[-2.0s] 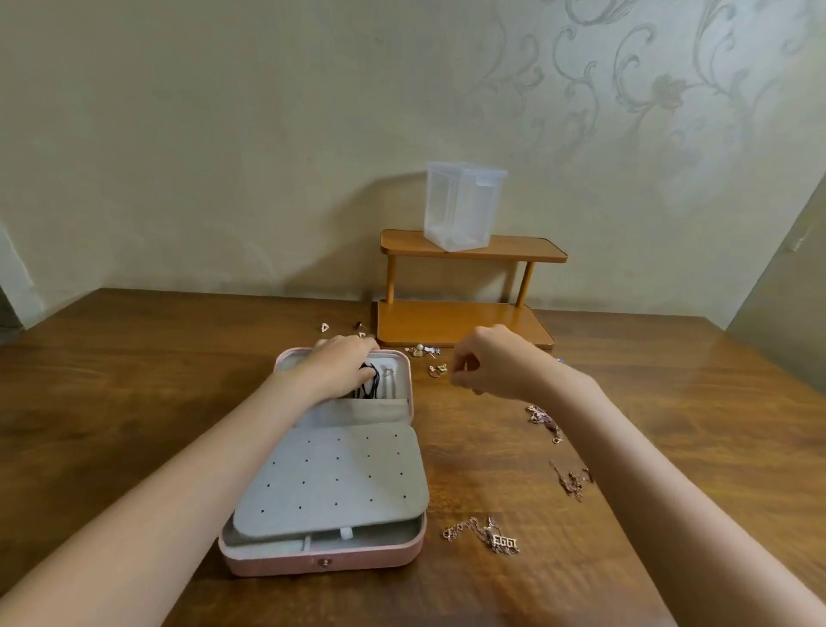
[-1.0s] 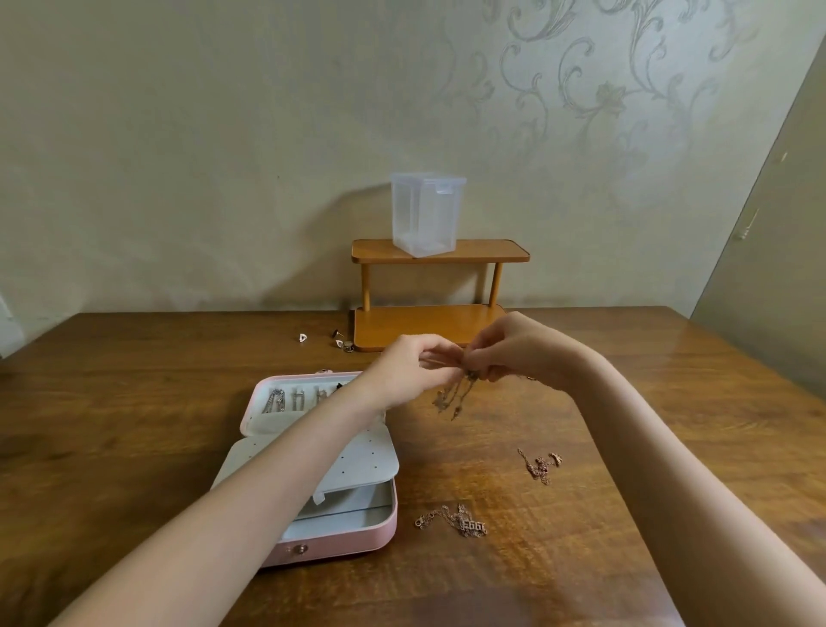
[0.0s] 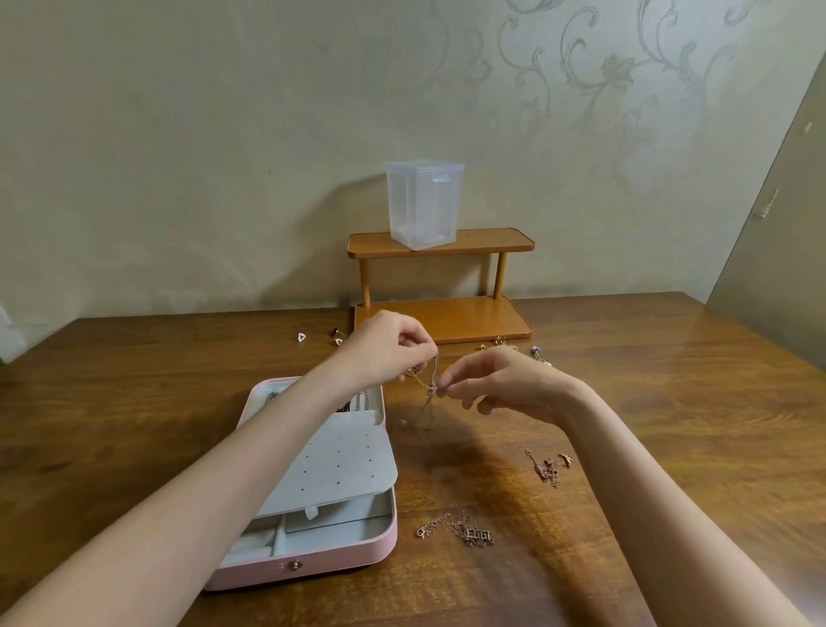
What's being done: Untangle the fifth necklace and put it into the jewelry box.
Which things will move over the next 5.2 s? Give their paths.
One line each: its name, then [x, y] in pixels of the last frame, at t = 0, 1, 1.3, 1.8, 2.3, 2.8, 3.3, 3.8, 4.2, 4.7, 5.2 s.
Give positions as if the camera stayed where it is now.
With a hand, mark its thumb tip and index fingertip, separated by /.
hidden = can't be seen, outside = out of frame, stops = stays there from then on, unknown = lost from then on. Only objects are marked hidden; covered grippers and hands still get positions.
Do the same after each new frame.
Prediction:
thin chain necklace with pendant: [430, 389] [377, 304] [372, 294] [380, 302] [397, 308] [418, 327] [399, 318] [400, 339] [396, 333] [384, 310] [391, 312]
left hand: [438, 341]/[439, 349] [378, 299]/[385, 294] [377, 290]/[380, 286] [388, 295]/[392, 289] [401, 304]/[403, 293] [408, 318]/[404, 317] [390, 304]/[374, 296] [408, 339]/[406, 340] [405, 336]/[404, 339] [378, 307]/[381, 313] [386, 318]/[390, 327]
right hand: [446, 394]/[439, 393] [380, 304]/[380, 296] [380, 294]/[377, 285] [387, 292]/[388, 302] [397, 304]/[396, 312] [399, 314]/[407, 323] [390, 287]/[408, 281] [404, 312]/[405, 301] [392, 303]/[397, 289] [404, 302]/[402, 301] [416, 273]/[408, 284]

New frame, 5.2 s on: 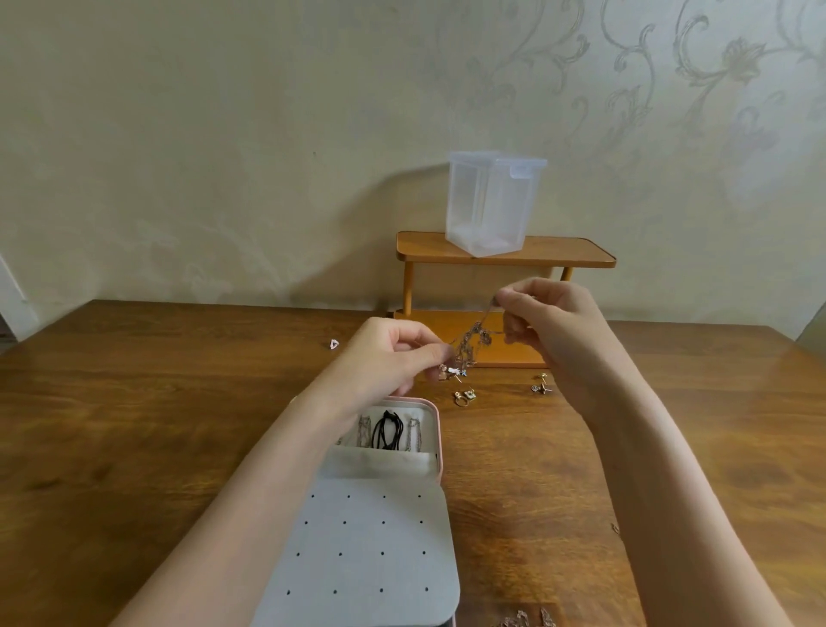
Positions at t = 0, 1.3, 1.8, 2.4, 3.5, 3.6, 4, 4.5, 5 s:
thin chain necklace with pendant: [471, 343] [470, 366] [468, 334] [483, 360] [463, 338] [493, 327] [481, 339] [486, 328] [499, 308]
left hand: [455, 345]/[458, 356] [475, 331]/[468, 335] [422, 319]/[434, 331] [481, 345]/[494, 331] [446, 325]/[438, 316] [424, 325]/[426, 314] [486, 342]/[488, 332] [482, 333]/[477, 334] [485, 332]/[479, 333]
right hand: [496, 290]/[486, 304] [488, 302]/[488, 309] [503, 278]/[499, 290] [502, 293]/[485, 274] [465, 313]/[465, 328] [491, 296]/[491, 322] [477, 314]/[483, 329] [492, 318]/[497, 331] [508, 297]/[510, 312]

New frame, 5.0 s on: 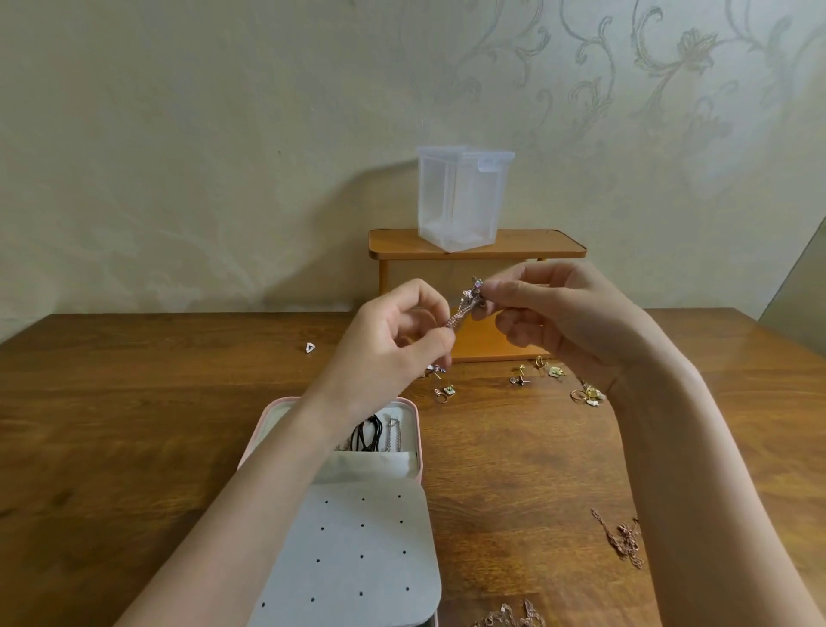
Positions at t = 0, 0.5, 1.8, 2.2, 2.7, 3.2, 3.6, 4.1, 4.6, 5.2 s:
thin chain necklace with pendant: [469, 301] [452, 304] [420, 342] [435, 349] [468, 338] [436, 316] [430, 332] [443, 340] [475, 392] [457, 371]
left hand: [456, 327]/[449, 328] [453, 317]/[445, 316] [427, 318]/[422, 317] [422, 314]/[422, 316] [458, 337]/[464, 322] [428, 311]/[429, 308] [434, 313]/[432, 311] [446, 320]/[435, 306] [468, 353]/[462, 346] [436, 296]/[430, 300]
right hand: [478, 290]/[479, 305] [454, 308]/[458, 308] [456, 355]/[450, 361] [430, 349]/[434, 341] [457, 315]/[452, 331] [449, 330]/[445, 330] [440, 338]/[438, 335] [442, 330]/[440, 337] [459, 322]/[481, 352] [448, 331]/[456, 351]

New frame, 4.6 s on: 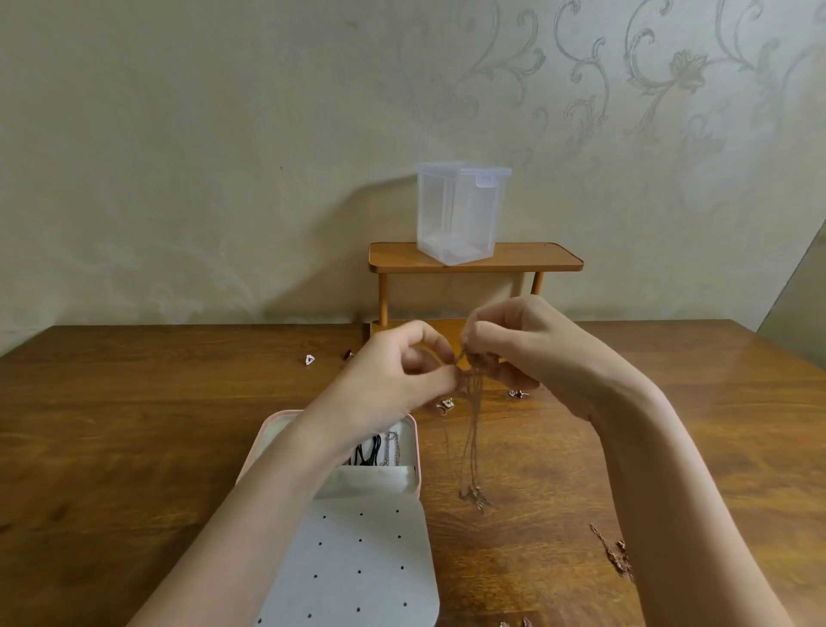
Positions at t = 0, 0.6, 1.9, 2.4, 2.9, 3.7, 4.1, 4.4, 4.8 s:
thin chain necklace with pendant: [472, 407] [455, 386] [461, 343] [420, 362] [471, 344] [438, 358] [444, 373] [456, 367] [424, 378]
left hand: [465, 368]/[459, 361] [433, 312]/[428, 316] [439, 353]/[444, 351] [423, 319]/[426, 304] [440, 335]/[446, 332] [428, 310]/[428, 307] [437, 320]/[428, 317] [439, 318]/[435, 326] [431, 303]/[432, 324]
right hand: [457, 338]/[478, 368] [445, 347]/[454, 366] [478, 292]/[474, 311] [444, 373]/[433, 355] [469, 295]/[455, 330] [455, 348]/[444, 374] [441, 336]/[440, 348] [454, 326]/[453, 355] [427, 359]/[426, 363]

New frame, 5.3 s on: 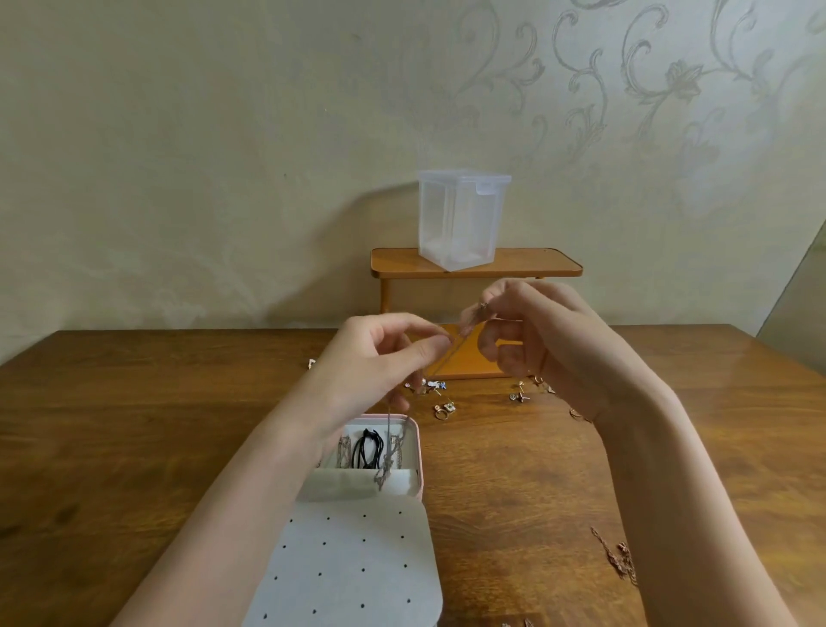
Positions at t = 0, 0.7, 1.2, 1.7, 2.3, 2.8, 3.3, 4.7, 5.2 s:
thin chain necklace with pendant: [426, 375] [458, 347] [444, 316] [471, 337] [433, 296] [443, 345] [406, 392] [467, 303] [470, 323]
left hand: [452, 338]/[459, 344] [443, 318]/[458, 301] [432, 256]/[462, 248] [430, 301]/[448, 283] [393, 299]/[405, 322] [426, 349]/[431, 364] [419, 345]/[416, 367] [449, 325]/[458, 314] [487, 265]/[495, 263]
right hand: [481, 298]/[479, 316] [483, 269]/[482, 277] [445, 344]/[452, 342] [457, 329]/[461, 334] [486, 251]/[493, 275] [484, 284]/[478, 301] [421, 352]/[406, 342] [476, 208]/[470, 202] [471, 244]/[463, 228]

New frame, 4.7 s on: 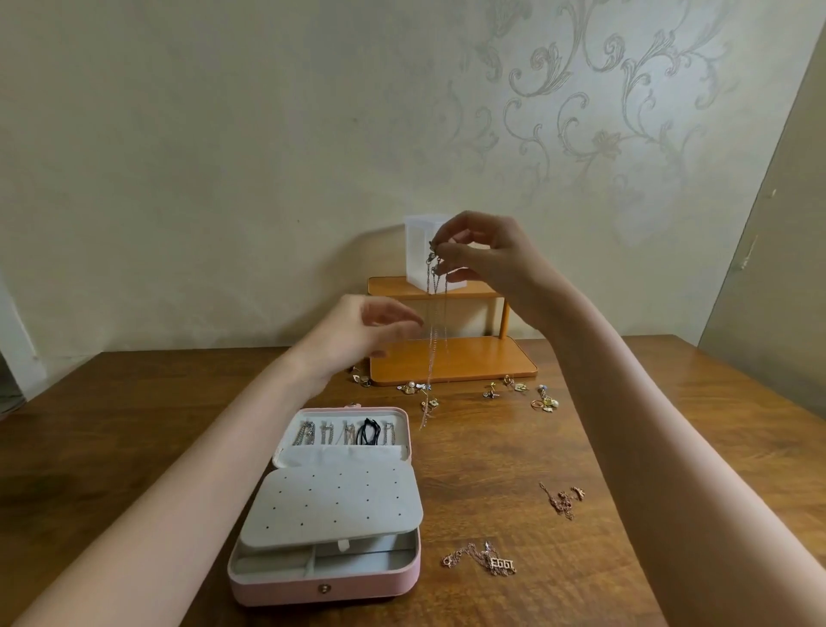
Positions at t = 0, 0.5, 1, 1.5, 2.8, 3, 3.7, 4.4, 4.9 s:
thin chain necklace with pendant: [434, 310] [436, 323] [439, 320] [436, 313] [397, 372] [416, 355] [394, 347] [383, 376] [383, 395]
left hand: [422, 325]/[429, 318] [445, 286]/[450, 284] [438, 263]/[448, 271] [440, 253]/[444, 255] [378, 416]/[380, 417] [374, 399]/[378, 402] [373, 370]/[380, 374] [375, 374]/[387, 380] [391, 411]/[384, 393]
right hand: [437, 250]/[433, 247] [435, 273]/[430, 263] [440, 271]/[423, 275] [425, 281]/[408, 286] [400, 320]/[398, 320] [401, 311]/[399, 307] [382, 295]/[383, 300] [378, 319]/[381, 325] [383, 338]/[386, 340]

